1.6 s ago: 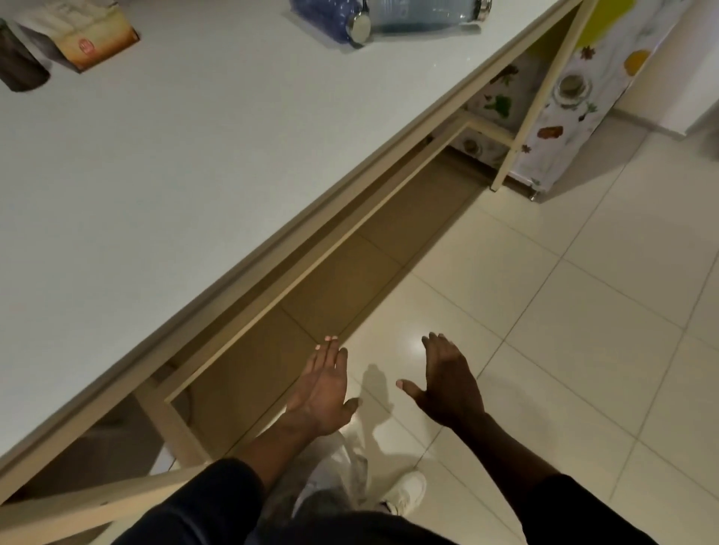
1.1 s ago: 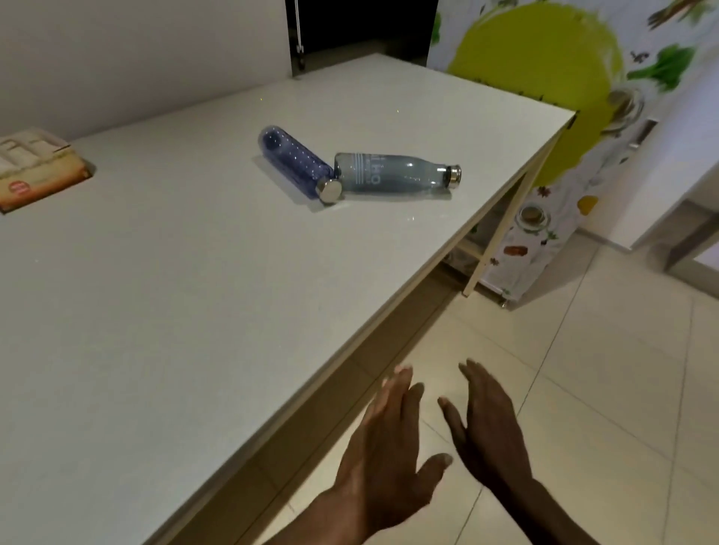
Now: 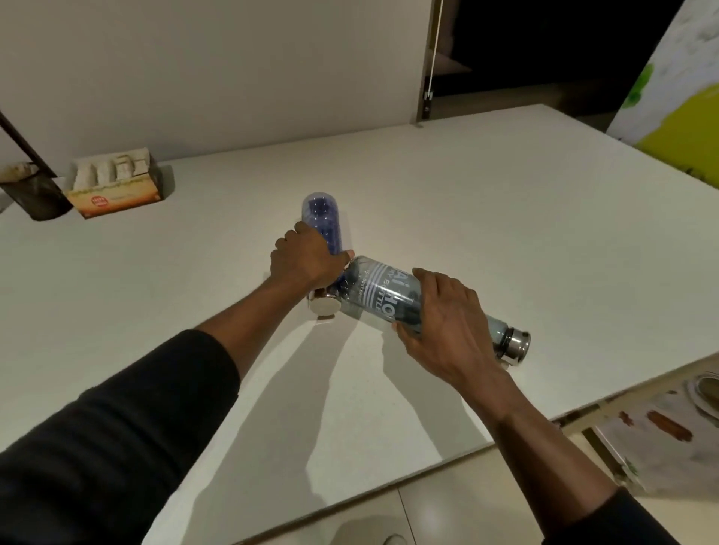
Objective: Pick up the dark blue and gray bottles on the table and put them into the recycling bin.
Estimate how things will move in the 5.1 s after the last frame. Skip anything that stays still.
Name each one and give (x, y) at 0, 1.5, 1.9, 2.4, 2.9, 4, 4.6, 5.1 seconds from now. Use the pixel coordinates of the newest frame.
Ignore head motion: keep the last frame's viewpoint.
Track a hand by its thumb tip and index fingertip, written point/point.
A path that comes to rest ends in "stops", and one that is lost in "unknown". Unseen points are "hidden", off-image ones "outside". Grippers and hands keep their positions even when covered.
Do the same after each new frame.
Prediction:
dark blue bottle: (322, 245) outside hidden hidden hidden outside outside outside
gray bottle with steel cap: (418, 303) outside outside outside hidden outside outside outside
left hand: (352, 252)/(306, 234) outside unknown
right hand: (399, 320)/(416, 278) outside unknown

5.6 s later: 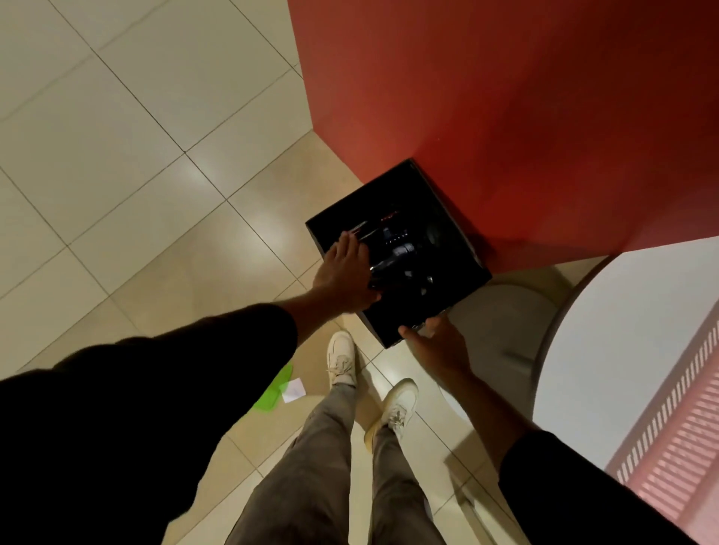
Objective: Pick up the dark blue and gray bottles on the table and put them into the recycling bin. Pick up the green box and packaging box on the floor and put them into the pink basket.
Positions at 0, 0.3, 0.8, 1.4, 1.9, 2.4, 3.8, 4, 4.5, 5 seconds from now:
green plastic box lid: (273, 389) (273, 389) (273, 389) (273, 389) (273, 389) (273, 389) (265, 380) (264, 383) (254, 405) (242, 475)
small dark packaging box: (222, 389) (222, 389) (222, 389) (222, 389) (222, 389) (222, 389) (225, 381) (227, 382) (212, 417) (188, 489)
left hand: (377, 301)/(357, 245) (357, 389)/(357, 332) (342, 439)/(324, 378) outside/(250, 527) outside outside (225, 410)/(211, 389) (218, 406)/(213, 390) (207, 444)/(199, 435) (184, 525)/(174, 512)
right hand: (400, 333)/(428, 327) (386, 387)/(422, 354) (375, 445)/(400, 379) outside/(339, 507) outside/(223, 544) outside (273, 408)/(274, 408) (274, 410)/(273, 411) (268, 433)/(270, 435) (273, 515)/(275, 506)

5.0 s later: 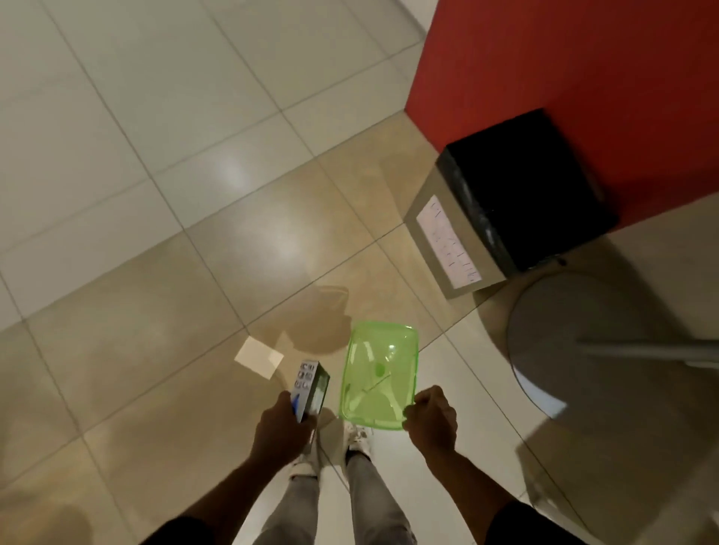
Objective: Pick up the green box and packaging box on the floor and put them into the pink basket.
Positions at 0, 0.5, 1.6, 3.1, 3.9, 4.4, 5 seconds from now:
green plastic box lid: (380, 373) (448, 400) outside outside outside stops
small dark packaging box: (309, 390) (280, 395) outside outside outside outside outside
left hand: (313, 420)/(298, 408) (288, 425)/(271, 403) outside outside outside outside outside
right hand: (417, 417)/(420, 407) (488, 492)/(503, 481) outside outside outside outside outside

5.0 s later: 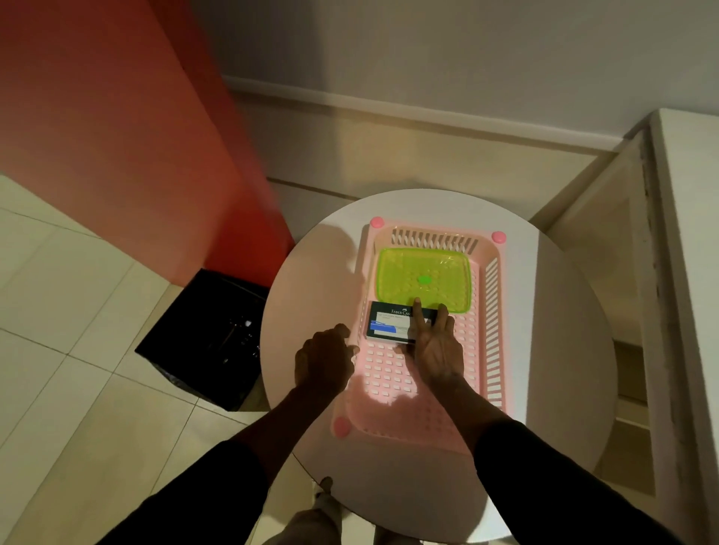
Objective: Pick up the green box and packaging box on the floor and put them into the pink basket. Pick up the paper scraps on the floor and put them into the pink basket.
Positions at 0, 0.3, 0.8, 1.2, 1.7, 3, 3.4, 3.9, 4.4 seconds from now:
left hand: (355, 343)/(346, 333) (355, 343)/(345, 334) (346, 385)/(322, 378) (292, 475)/(267, 470) outside outside outside outside outside
right hand: (399, 347)/(420, 302) (397, 345)/(417, 303) (389, 356)/(421, 315) (322, 413)/(348, 362) outside outside outside outside/(189, 540) (228, 516)/(216, 510)

